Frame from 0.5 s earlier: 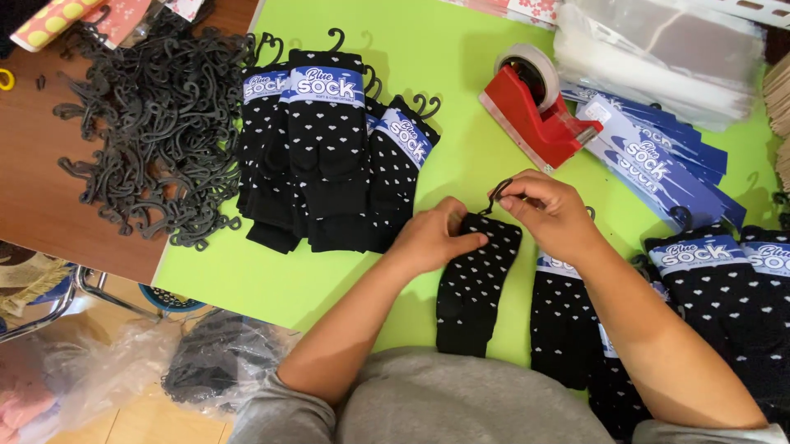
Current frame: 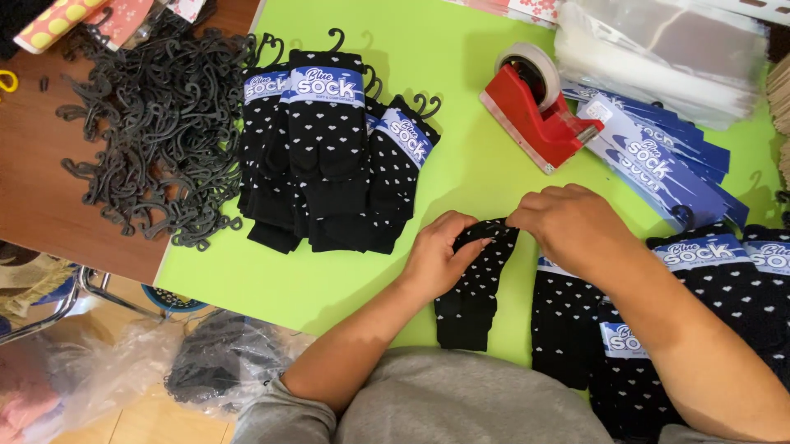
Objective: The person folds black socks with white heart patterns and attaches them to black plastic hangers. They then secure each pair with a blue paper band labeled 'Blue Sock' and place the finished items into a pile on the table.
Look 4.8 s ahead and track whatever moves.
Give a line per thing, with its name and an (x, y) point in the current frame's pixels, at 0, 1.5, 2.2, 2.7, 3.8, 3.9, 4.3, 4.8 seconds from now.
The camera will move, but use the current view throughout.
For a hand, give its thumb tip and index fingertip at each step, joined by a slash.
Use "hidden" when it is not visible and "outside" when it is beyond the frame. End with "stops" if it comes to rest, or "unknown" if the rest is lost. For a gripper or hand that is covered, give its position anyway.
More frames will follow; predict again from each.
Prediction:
black heart-patterned sock pair: (473, 281) (469, 277) (491, 229) (477, 209) (477, 208) (476, 209) (476, 208) (483, 237)
black plastic hanger: hidden (494, 197) (511, 279) (486, 291) (478, 289) (477, 288) (478, 290) (519, 295)
blue paper sock band: (644, 163) (484, 236) (490, 199) (481, 244) (481, 244) (481, 245) (479, 246) (498, 247)
left hand: (486, 241)/(481, 226) (436, 239)/(444, 228) (460, 228)/(472, 204) (462, 261)/(466, 239) (474, 262)/(479, 237) (473, 262)/(478, 237) (475, 261)/(478, 238) (459, 235)/(489, 228)
right hand: (529, 224)/(525, 232) (512, 239)/(516, 216) (523, 247)/(532, 241) (501, 242)/(492, 238) (590, 153)/(589, 148) (588, 165)/(585, 163) (498, 239)/(492, 186) (530, 280)/(526, 240)

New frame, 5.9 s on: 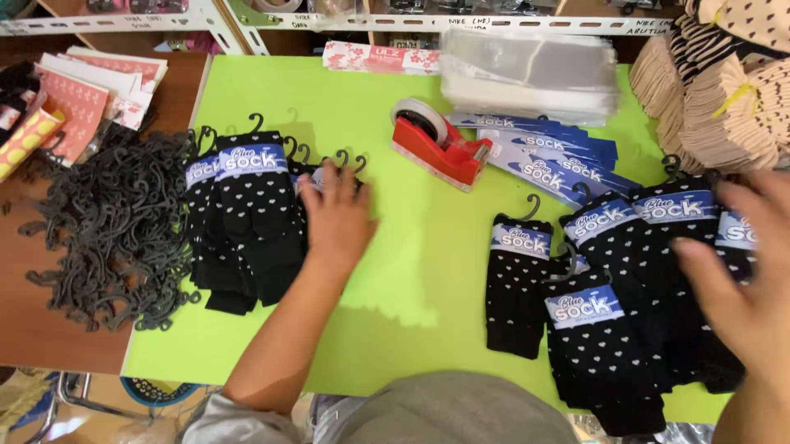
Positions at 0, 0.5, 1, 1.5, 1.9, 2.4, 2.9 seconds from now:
left hand: (378, 224)/(365, 185) (326, 234)/(326, 199) (333, 222)/(326, 193) stops
right hand: (683, 237)/(719, 184) (502, 94)/(505, 58) (520, 71)/(517, 52) (518, 67)/(513, 52) (519, 72)/(508, 47) (517, 65)/(522, 58) (518, 64)/(520, 58)

